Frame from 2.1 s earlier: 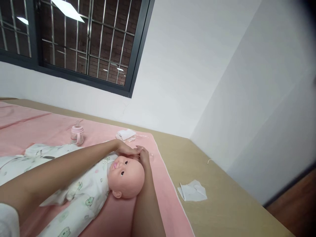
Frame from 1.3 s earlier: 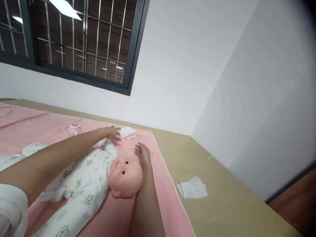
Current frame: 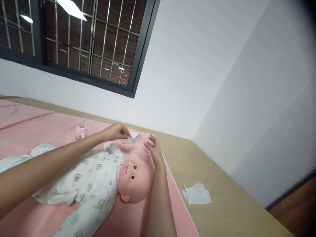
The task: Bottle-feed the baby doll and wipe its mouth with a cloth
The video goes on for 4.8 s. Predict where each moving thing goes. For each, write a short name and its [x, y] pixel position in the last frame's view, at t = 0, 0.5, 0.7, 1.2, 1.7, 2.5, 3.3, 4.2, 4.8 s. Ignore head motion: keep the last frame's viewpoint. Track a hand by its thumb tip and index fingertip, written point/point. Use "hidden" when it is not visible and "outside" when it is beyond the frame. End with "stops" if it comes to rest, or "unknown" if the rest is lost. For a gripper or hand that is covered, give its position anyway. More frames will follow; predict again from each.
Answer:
white folded wiping cloth: [132, 139] [116, 147] [105, 152] [110, 153] [104, 157] [106, 153] [112, 177] [115, 172] [119, 167]
left hand: [128, 138]/[130, 138] [114, 135]/[111, 138] [107, 137]/[102, 142] [101, 144]/[107, 138] [108, 149]/[111, 148] [113, 143]/[113, 145] [118, 169]/[112, 164] [117, 161]/[123, 165] [117, 157]/[126, 164]
right hand: [145, 142]/[150, 135] [126, 134]/[128, 133] [113, 140]/[115, 131] [113, 139]/[115, 133] [106, 152]/[109, 130] [120, 144]/[123, 128] [139, 153]/[137, 151] [142, 153]/[141, 150] [142, 153]/[141, 150]

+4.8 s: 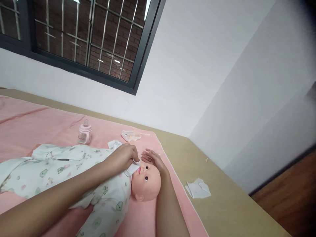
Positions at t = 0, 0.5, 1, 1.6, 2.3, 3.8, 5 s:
white folded wiping cloth: [132, 169] [133, 172] [133, 170] [130, 170] [131, 166] [132, 155] [131, 141]
left hand: [129, 158]/[138, 165] [129, 162]/[140, 171] [129, 159]/[138, 167] [126, 158]/[136, 166] [127, 157]/[135, 162] [127, 147]/[136, 149] [130, 143]/[134, 136]
right hand: [149, 152]/[147, 149] [149, 152]/[147, 149] [148, 152]/[147, 150] [148, 152]/[147, 150] [148, 152]/[146, 150] [150, 146]/[148, 144] [144, 139]/[135, 140]

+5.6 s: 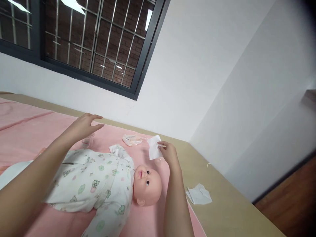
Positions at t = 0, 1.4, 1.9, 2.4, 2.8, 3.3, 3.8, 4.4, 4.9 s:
white folded wiping cloth: [155, 147] [134, 138] stops
pink baby bottle with handles: [87, 141] [89, 135] [87, 137] [91, 134] [121, 136] [131, 143] [177, 147] [164, 158] [164, 158]
clear plastic bottle cap: hidden [154, 153] [158, 161] [161, 160] [158, 132] [144, 136] [182, 140] [168, 151] [168, 151]
left hand: [103, 125]/[102, 118] [91, 135]/[86, 122] [87, 141]/[90, 131] [91, 137]/[93, 128] [119, 140]/[124, 122] [125, 149]/[133, 125] unknown
right hand: [161, 147]/[158, 144] [154, 146]/[152, 143] [157, 162]/[163, 156] [157, 159]/[163, 155] [155, 135]/[162, 124] [122, 147]/[146, 126] [171, 143]/[182, 134] [163, 157]/[168, 147] [163, 157]/[169, 147]

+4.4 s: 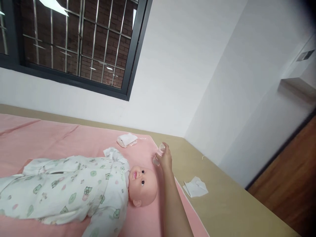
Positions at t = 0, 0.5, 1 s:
left hand: [149, 191]/[151, 194] [152, 188]/[152, 196] [155, 194]/[151, 198]

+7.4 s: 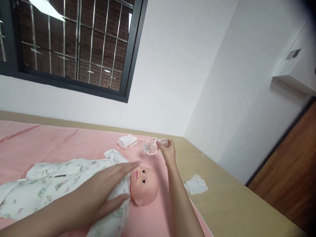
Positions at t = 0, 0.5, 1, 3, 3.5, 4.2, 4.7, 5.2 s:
pink baby bottle with handles: [154, 145] [115, 153] [105, 158] [77, 144] [77, 143] [77, 143] [86, 145] [86, 145]
clear plastic bottle cap: [164, 143] [130, 147] [121, 155] [156, 159] stops
left hand: [124, 196]/[138, 167] [111, 160]/[118, 137] [103, 167]/[114, 155] [82, 141]/[79, 143] unknown
right hand: [158, 141]/[165, 140] [117, 152]/[124, 139] [106, 163]/[111, 146] [156, 154]/[158, 152] stops

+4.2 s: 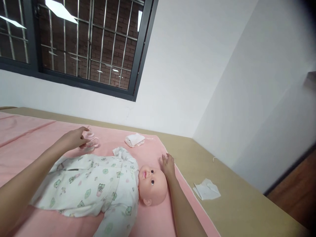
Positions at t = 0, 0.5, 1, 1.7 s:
pink baby bottle with handles: [88, 140] [97, 142] stops
left hand: [88, 140]/[89, 132] [101, 143]/[95, 148] [109, 151]/[99, 154] [148, 163]/[147, 163]

